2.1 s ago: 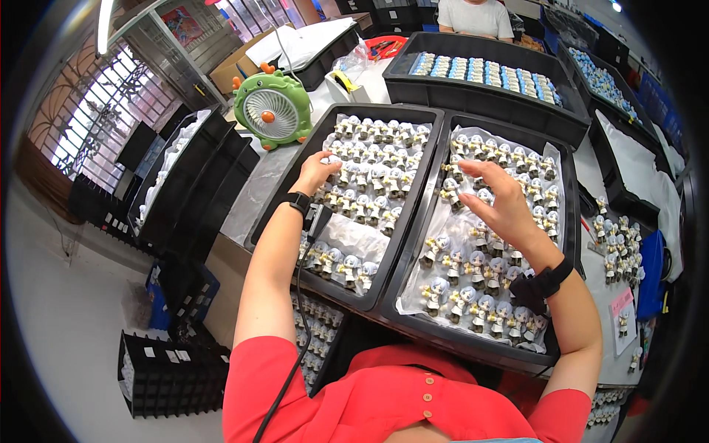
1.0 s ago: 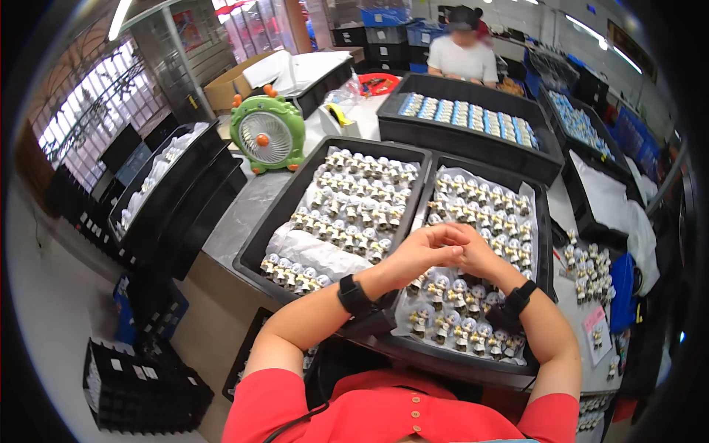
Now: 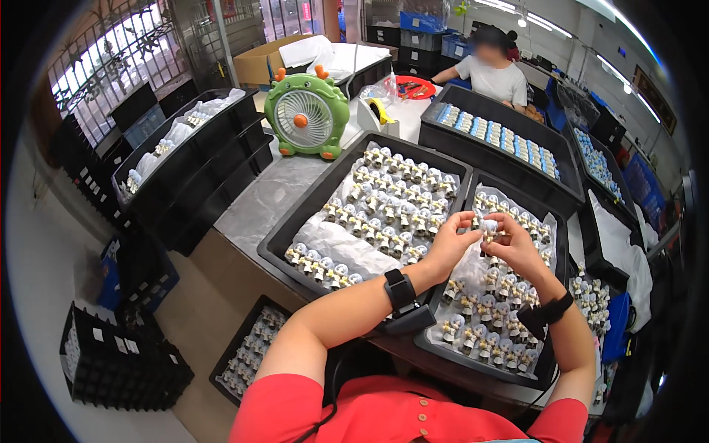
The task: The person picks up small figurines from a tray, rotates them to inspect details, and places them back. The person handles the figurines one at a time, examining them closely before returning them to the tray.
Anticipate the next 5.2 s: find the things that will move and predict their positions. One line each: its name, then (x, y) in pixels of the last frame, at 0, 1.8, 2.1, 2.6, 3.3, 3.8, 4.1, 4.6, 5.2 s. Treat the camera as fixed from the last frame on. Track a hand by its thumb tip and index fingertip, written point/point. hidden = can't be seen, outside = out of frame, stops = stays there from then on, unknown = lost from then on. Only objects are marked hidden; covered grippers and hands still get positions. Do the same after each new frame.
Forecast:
white-haired figurine: (489, 234) (487, 245) (489, 247) (490, 246) (488, 249) stops
left hand: (480, 230)/(475, 217) (480, 239)/(483, 236) (480, 235)/(486, 230) (481, 233)/(488, 227) (478, 236)/(482, 235) (494, 260)/(490, 238) (495, 263)/(489, 236) (494, 261)/(490, 238) (489, 257)/(492, 234)
right hand: (483, 245)/(485, 220) (482, 272)/(492, 227) (481, 272)/(493, 224) (482, 271)/(496, 224) (480, 274)/(497, 229) (477, 275)/(493, 234) (476, 274)/(493, 233) (478, 272)/(490, 235) (481, 271)/(495, 230)

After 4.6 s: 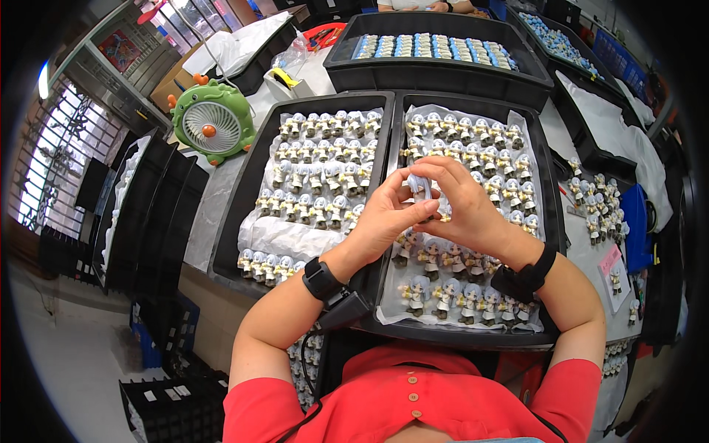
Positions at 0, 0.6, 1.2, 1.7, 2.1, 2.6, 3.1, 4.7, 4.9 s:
left hand: (435, 202)/(428, 171) (425, 200)/(426, 166) (416, 200)/(431, 169) (409, 197)/(432, 169) (410, 192)/(432, 168) (410, 192)/(431, 166) (415, 189)/(432, 166) (427, 206)/(427, 160) (430, 206)/(428, 165)
right hand: (423, 218)/(416, 173) (424, 218)/(416, 165) (424, 222)/(417, 164) (423, 223)/(417, 165) (420, 224)/(417, 166) (421, 223)/(417, 163) (425, 219)/(417, 159) (430, 209)/(424, 153) (431, 207)/(424, 156)

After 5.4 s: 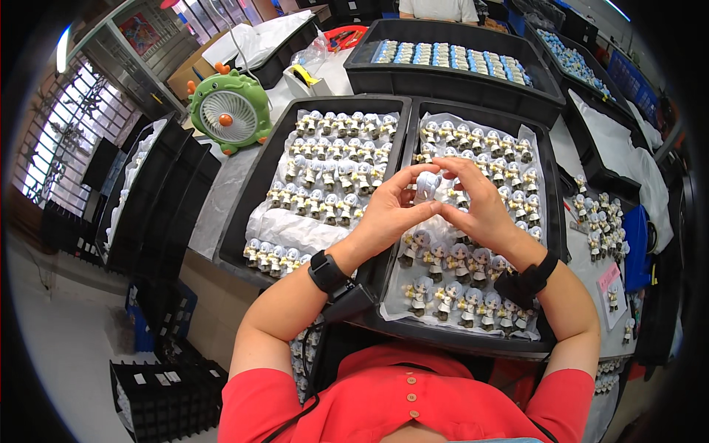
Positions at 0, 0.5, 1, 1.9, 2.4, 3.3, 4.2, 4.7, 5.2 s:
white-haired figurine: (428, 187) (406, 170) (272, 147) (287, 162) stops
left hand: (438, 206)/(437, 170) (410, 167)/(407, 146) (272, 160)/(267, 132) (285, 169)/(282, 152) (296, 166)/(288, 156) (425, 181)/(426, 164) (427, 184)/(430, 167) (433, 184)/(430, 170) (424, 188)/(430, 168)
right hand: (441, 207)/(438, 161) (446, 194)/(445, 151) (453, 185)/(450, 148) (449, 188)/(446, 168) (452, 183)/(450, 164) (452, 194)/(456, 167) (440, 221)/(447, 140) (437, 222)/(440, 146) (434, 221)/(445, 141)

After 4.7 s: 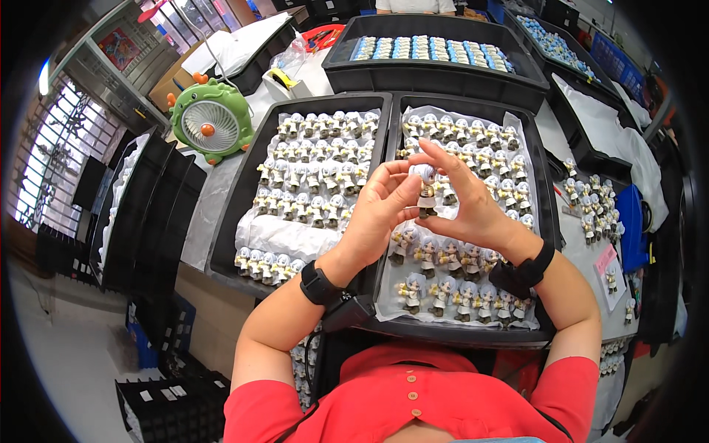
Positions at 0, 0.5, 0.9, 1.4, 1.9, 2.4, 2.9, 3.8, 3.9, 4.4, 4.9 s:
left hand: (418, 180)/(415, 165) (409, 184)/(415, 163) (405, 180)/(421, 160) (400, 178)/(420, 157) (424, 188)/(430, 168) (415, 187)/(432, 167) (410, 187)/(434, 168) stops
right hand: (426, 218)/(423, 140) (423, 217)/(427, 135) (422, 217)/(431, 131) (422, 218)/(434, 131) (423, 212)/(420, 144) (419, 222)/(423, 140) (418, 227)/(423, 139) (417, 227)/(415, 151) stops

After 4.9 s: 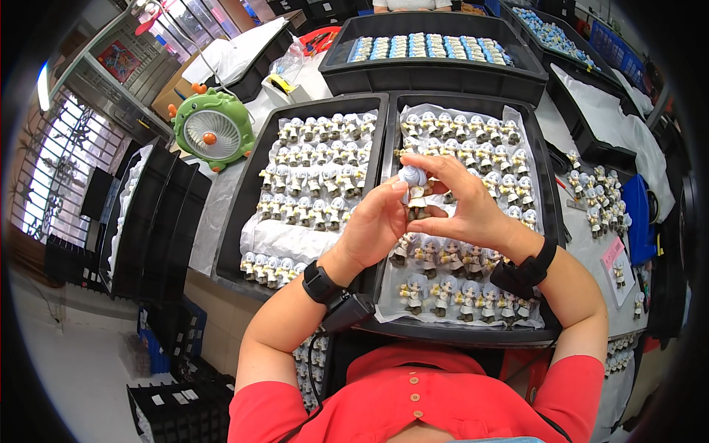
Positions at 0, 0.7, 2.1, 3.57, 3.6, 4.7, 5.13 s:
white-haired figurine: (414, 190) (415, 187) (354, 235) (347, 218) (347, 218) hidden hidden
white-haired figurine: hidden hidden hidden (422, 175) (422, 175) (415, 189) (415, 189)
left hand: (404, 185)/(430, 168) (392, 169)/(426, 159) (356, 248)/(351, 228) (405, 172)/(414, 155) (406, 171)/(414, 155) (397, 164)/(409, 166) (398, 165)/(408, 167)
right hand: (417, 226)/(408, 156) (417, 222)/(411, 146) (435, 181)/(428, 141) (428, 207)/(432, 130) (428, 207)/(433, 129) (422, 228)/(423, 137) unknown

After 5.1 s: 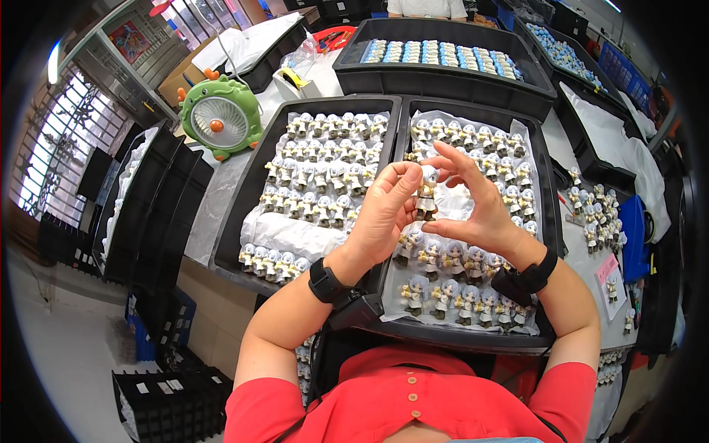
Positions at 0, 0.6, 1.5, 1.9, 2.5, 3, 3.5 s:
left hand: (412, 167)/(419, 170) (407, 166)/(425, 166) (421, 173)/(423, 162) (418, 172)/(426, 162) (413, 168)/(429, 162) (414, 169)/(432, 160) (412, 170)/(434, 158)

